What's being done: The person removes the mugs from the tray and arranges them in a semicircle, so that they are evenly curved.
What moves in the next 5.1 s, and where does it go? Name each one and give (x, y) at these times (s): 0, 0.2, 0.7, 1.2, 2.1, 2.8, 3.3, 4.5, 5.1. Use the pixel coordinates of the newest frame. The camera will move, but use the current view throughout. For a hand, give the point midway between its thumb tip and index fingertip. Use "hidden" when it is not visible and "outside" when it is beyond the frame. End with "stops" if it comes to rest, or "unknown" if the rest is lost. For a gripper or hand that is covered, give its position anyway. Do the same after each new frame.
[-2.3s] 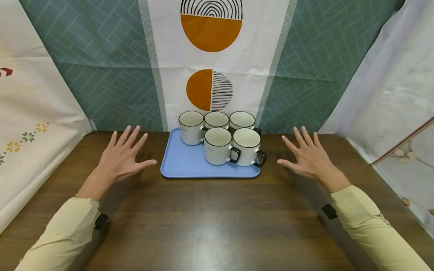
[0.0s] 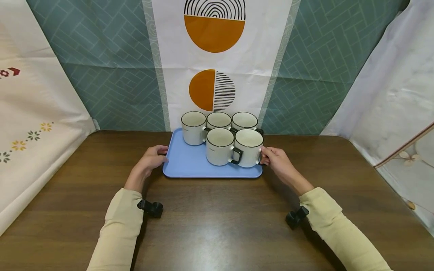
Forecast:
white mug with black handle: (248, 148) (249, 149) (260, 137) (281, 111) (284, 128) (279, 131) stops
right hand: (262, 154) (263, 153) (278, 140) (301, 117) (299, 131) (293, 134) (298, 127) (252, 138) (230, 150)

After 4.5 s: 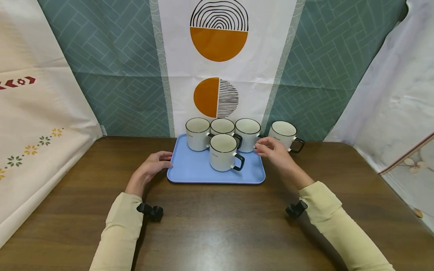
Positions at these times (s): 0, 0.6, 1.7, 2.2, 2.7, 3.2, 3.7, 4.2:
white mug with black handle: (223, 152) (223, 152) (223, 153) (226, 156) (238, 155) (273, 124) (317, 110) (321, 129)
right hand: (255, 144) (233, 155) (231, 159) (238, 158) (252, 156) (291, 126) (337, 115) (335, 132)

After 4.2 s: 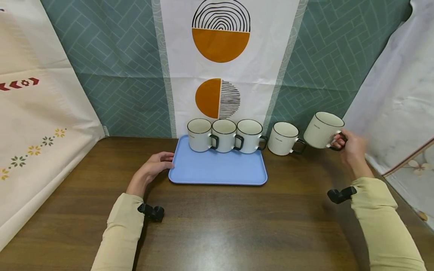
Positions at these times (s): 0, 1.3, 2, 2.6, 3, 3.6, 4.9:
white mug with black handle: (323, 130) (310, 146) stops
right hand: (338, 133) (321, 152) (328, 140) (281, 134) (263, 137) (257, 140) (272, 133)

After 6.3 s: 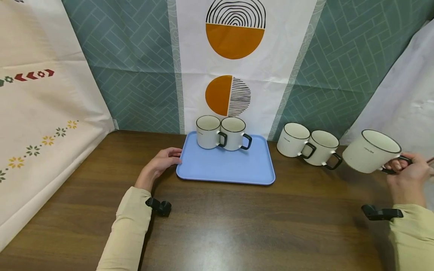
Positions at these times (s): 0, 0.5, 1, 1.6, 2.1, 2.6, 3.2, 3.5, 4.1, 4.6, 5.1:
white mug with black handle: hidden (357, 162) (353, 165) (348, 168) stops

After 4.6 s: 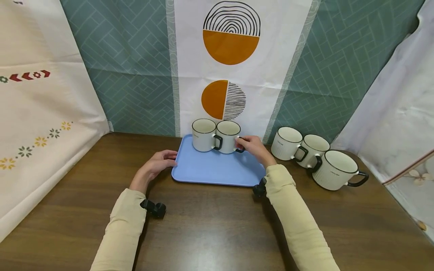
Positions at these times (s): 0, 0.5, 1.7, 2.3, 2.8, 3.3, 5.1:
white mug with black handle: (228, 137) (227, 137) (241, 131) (269, 145) (304, 165) (327, 188) (343, 193)
right hand: (235, 142) (230, 143) (252, 134) (287, 147) (326, 171) (354, 193) (363, 192)

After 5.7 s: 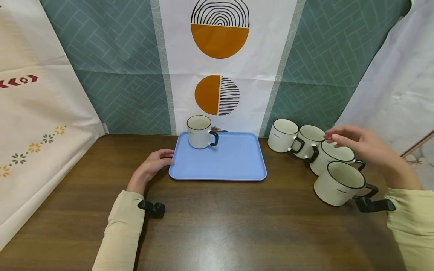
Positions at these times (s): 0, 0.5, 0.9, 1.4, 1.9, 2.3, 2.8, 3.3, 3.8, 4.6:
white mug with black handle: (199, 132) (199, 132) (199, 132) (199, 132) (198, 131) (197, 131) (199, 134) (209, 144) (230, 138) (264, 155)
right hand: (328, 137) (263, 121) (232, 129) (211, 134) (201, 137) (203, 136) (208, 136) (221, 143) (243, 142) (282, 161)

